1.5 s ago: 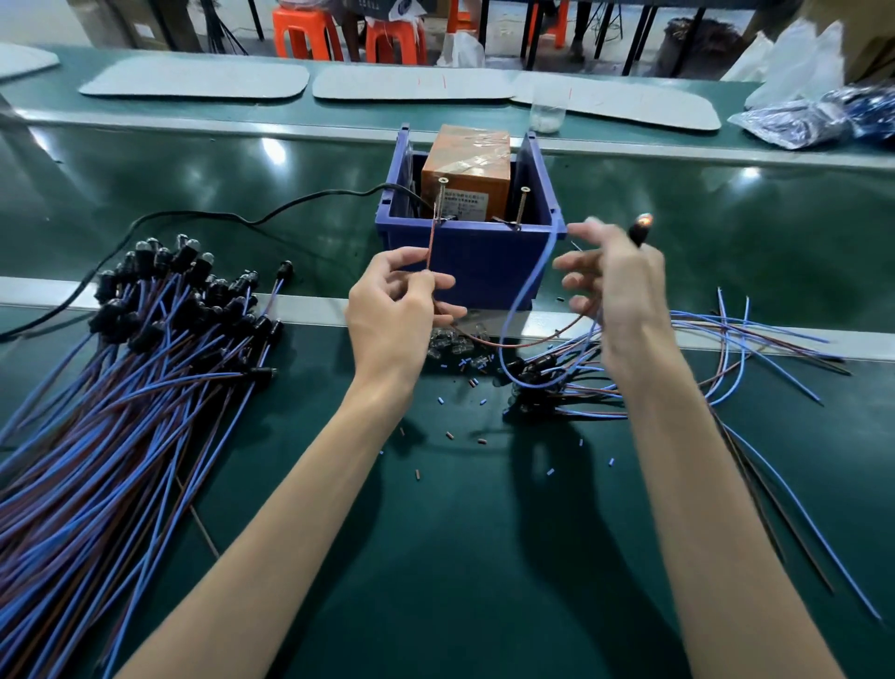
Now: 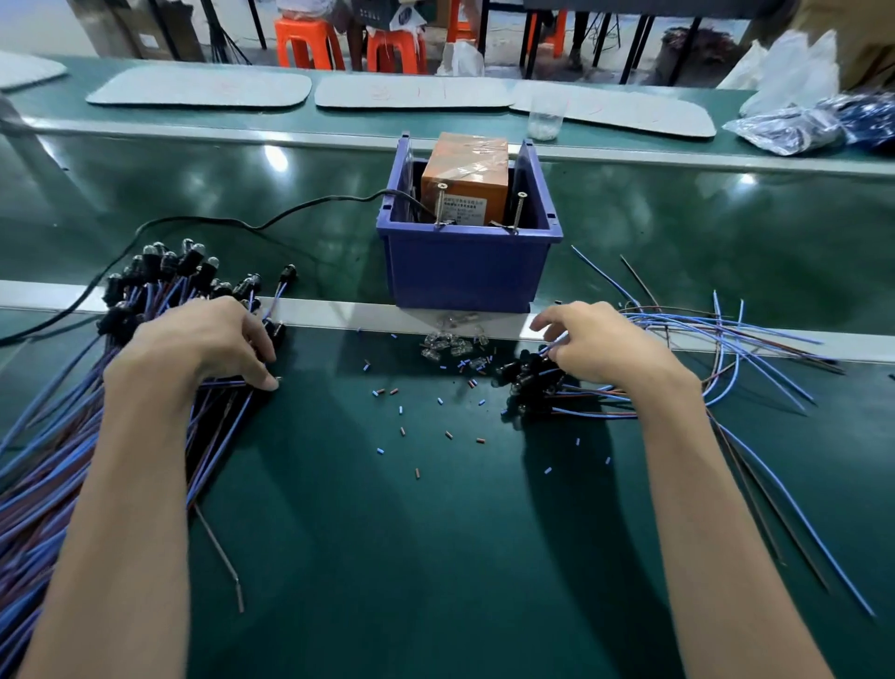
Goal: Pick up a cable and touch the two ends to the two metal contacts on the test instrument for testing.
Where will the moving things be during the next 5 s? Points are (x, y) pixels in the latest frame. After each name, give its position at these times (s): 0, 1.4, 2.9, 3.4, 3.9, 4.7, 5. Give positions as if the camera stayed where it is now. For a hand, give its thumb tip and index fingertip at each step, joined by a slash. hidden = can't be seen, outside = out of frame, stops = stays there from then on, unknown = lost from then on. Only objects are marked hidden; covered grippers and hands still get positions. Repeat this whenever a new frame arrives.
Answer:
blue and brown cable with bulb: (203, 384) (411, 321) (510, 384) (508, 378) (513, 370) (532, 363) (540, 360)
left hand: (275, 393)/(270, 368) (341, 290)/(394, 291) (459, 265)/(495, 281) (415, 272)/(419, 233) (402, 274)/(415, 244) (409, 277)/(429, 249) (406, 280)/(429, 251)
right hand: (561, 348)/(528, 328) (559, 213)/(540, 255) (489, 254)/(492, 258) (542, 246)/(524, 230) (552, 251)/(541, 227) (555, 262)/(529, 235) (560, 261)/(530, 238)

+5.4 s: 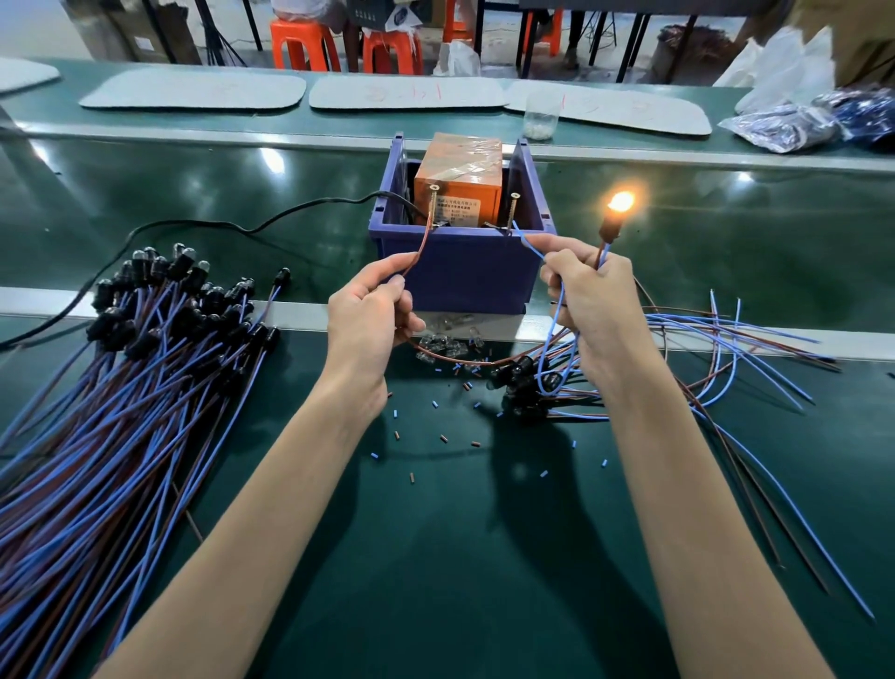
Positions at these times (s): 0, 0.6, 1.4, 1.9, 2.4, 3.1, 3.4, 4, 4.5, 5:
blue and brown cable with bulb: (534, 361) (537, 361) (782, 176) (688, 384) (693, 386) hidden hidden hidden hidden hidden
blue and brown cable with bulb: hidden hidden hidden hidden hidden (206, 408) (214, 398) (220, 398) (214, 392) (210, 373)
left hand: (395, 280)/(420, 252) (420, 290)/(437, 270) (408, 263)/(443, 270) (432, 282)/(461, 288) (438, 288)/(460, 297) (283, 326)/(273, 307) (290, 326)/(275, 320) (284, 329)/(269, 316) (277, 300)/(268, 297) (284, 280)/(280, 275)
right hand: (555, 263)/(523, 241) (566, 265)/(534, 251) (680, 212)/(688, 171) (552, 355)/(553, 346) (544, 347)/(543, 349) (526, 342)/(534, 340) (525, 340)/(531, 332) stops

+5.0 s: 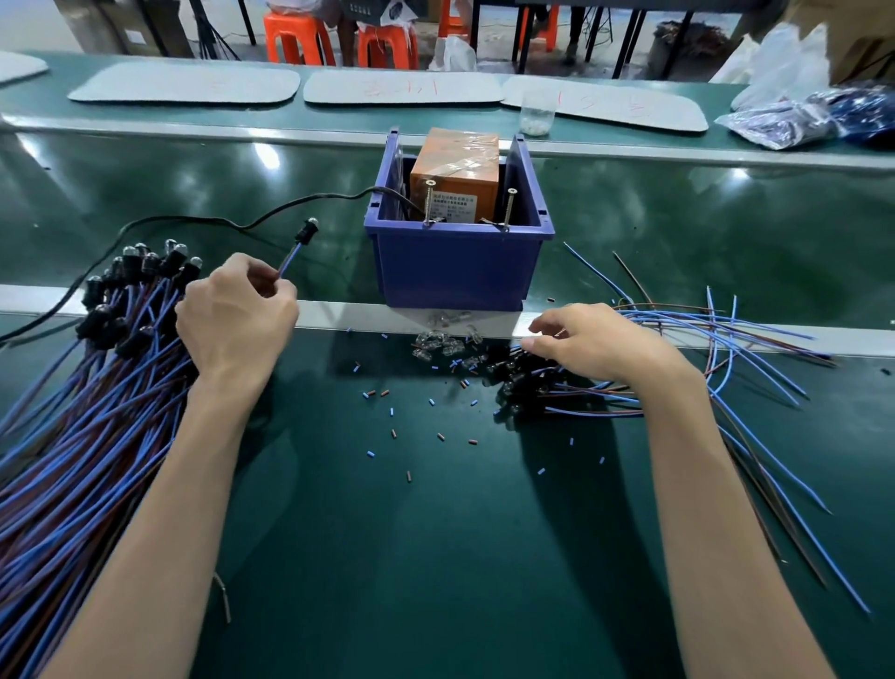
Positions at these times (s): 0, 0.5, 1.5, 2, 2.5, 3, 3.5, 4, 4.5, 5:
blue and brown cable with bulb: (203, 371) (232, 336) (394, 276) (477, 358) (509, 401) (524, 408) (521, 399) (525, 385) (520, 393) (518, 394)
left hand: (279, 277)/(274, 272) (291, 209)/(280, 213) (334, 257)/(363, 248) (305, 211)/(348, 257) (461, 250)/(445, 298) (501, 283)/(478, 337) (463, 255)/(476, 303) (474, 264)/(474, 316) (472, 257)/(470, 307) (479, 264)/(470, 312)
right hand: (520, 335)/(527, 326) (507, 305)/(506, 296) (572, 169)/(519, 217) (558, 190)/(592, 245) (516, 214)/(507, 257) (481, 264)/(480, 273) (521, 240)/(511, 223) (531, 225)/(528, 224) (506, 242)/(510, 249) (503, 247)/(508, 264)

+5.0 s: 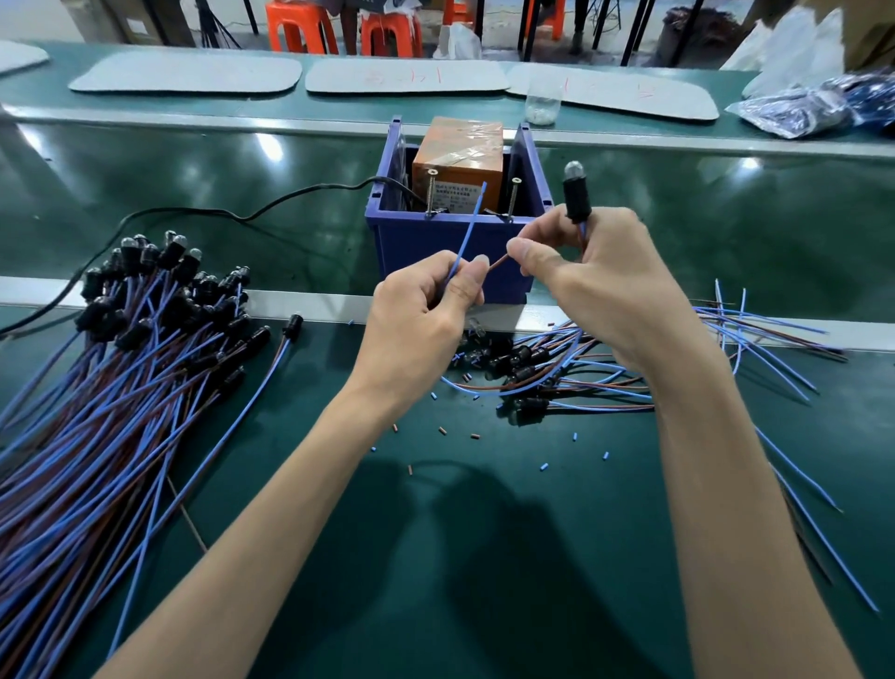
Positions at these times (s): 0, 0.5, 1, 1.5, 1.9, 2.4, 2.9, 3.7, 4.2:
blue and brown cable with bulb: (520, 389) (514, 381) (517, 385) (515, 382) (519, 376) (519, 376) (522, 381) (514, 372) (510, 376)
left hand: (481, 256)/(471, 306) (464, 248)/(445, 301) (477, 288)/(437, 311) (485, 280)/(438, 321) (478, 250)/(448, 311) (475, 241)/(453, 302) (477, 230)/(451, 298) (424, 211)/(412, 287) (433, 250)/(455, 277)
right hand: (505, 238)/(511, 257) (519, 222)/(522, 236) (509, 224)/(508, 232) (503, 238)/(513, 251) (514, 233)/(519, 248) (514, 219)/(517, 235) (510, 213)/(520, 224) (525, 241)/(513, 230) (567, 141)/(487, 210)

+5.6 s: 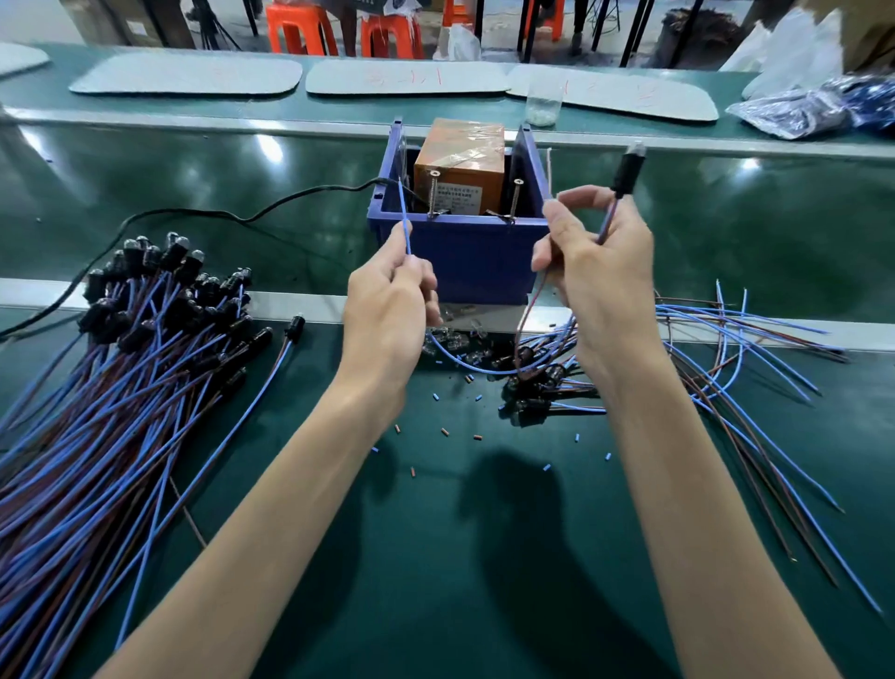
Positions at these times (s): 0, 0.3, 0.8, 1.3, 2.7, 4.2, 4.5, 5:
blue and brown cable with bulb: (517, 370) (529, 357) (538, 333) (538, 334) (533, 332) stops
left hand: (404, 263)/(405, 216) (409, 252)/(408, 204) (381, 249)/(397, 234) (386, 258)/(402, 234) (382, 257)/(408, 235) (384, 264)/(414, 243) stops
right hand: (552, 200)/(561, 203) (588, 221)/(587, 205) (593, 234)/(575, 204) (587, 244)/(560, 222) (568, 240)/(549, 231) (570, 242)/(554, 234) (562, 244)/(546, 239) (560, 245)/(542, 239)

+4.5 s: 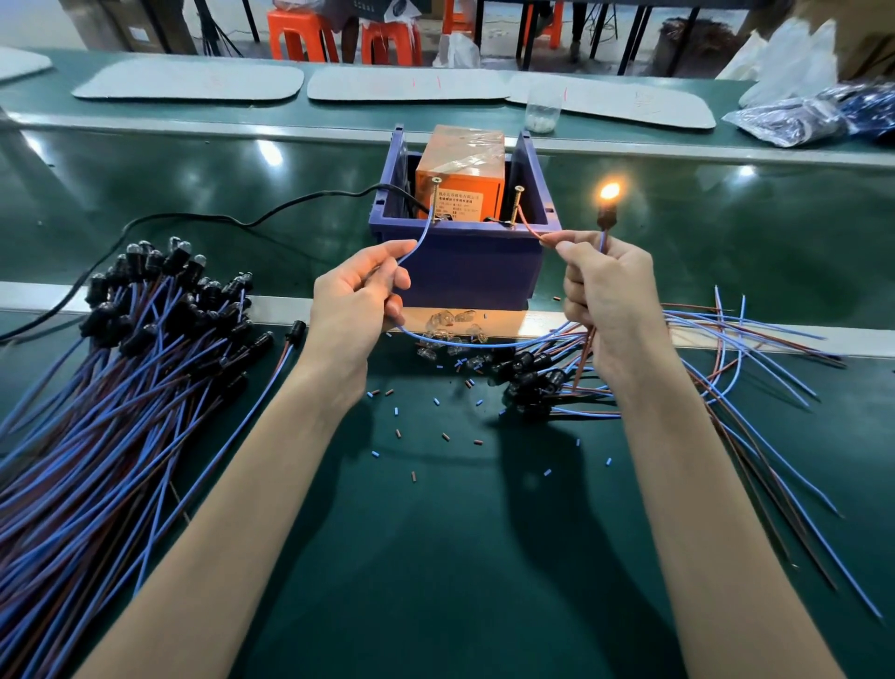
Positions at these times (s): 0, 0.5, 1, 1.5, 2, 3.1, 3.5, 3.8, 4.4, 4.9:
blue and brown cable with bulb: (531, 342) (530, 343) (531, 339) (531, 339) (533, 339) (769, 181) (684, 335) (690, 333) hidden hidden
blue and brown cable with bulb: (221, 448) (221, 448) (221, 448) (221, 448) (221, 448) (221, 448) (221, 448) (240, 421) (280, 397) (356, 361)
left hand: (387, 264)/(415, 244) (390, 267)/(419, 244) (389, 265)/(416, 244) (388, 265)/(417, 243) (393, 266)/(420, 245) (386, 268)/(405, 267) (323, 312)/(301, 293) (318, 352)/(285, 324) (368, 281)/(357, 272) (462, 228)/(520, 289)
right hand: (561, 250)/(545, 245) (559, 251)/(541, 246) (572, 246)/(555, 239) (569, 248)/(553, 240) (582, 239)/(556, 236) (617, 256)/(613, 230) (577, 339)/(550, 332) (562, 321)/(545, 330) (463, 281)/(455, 309) (515, 205)/(488, 239)

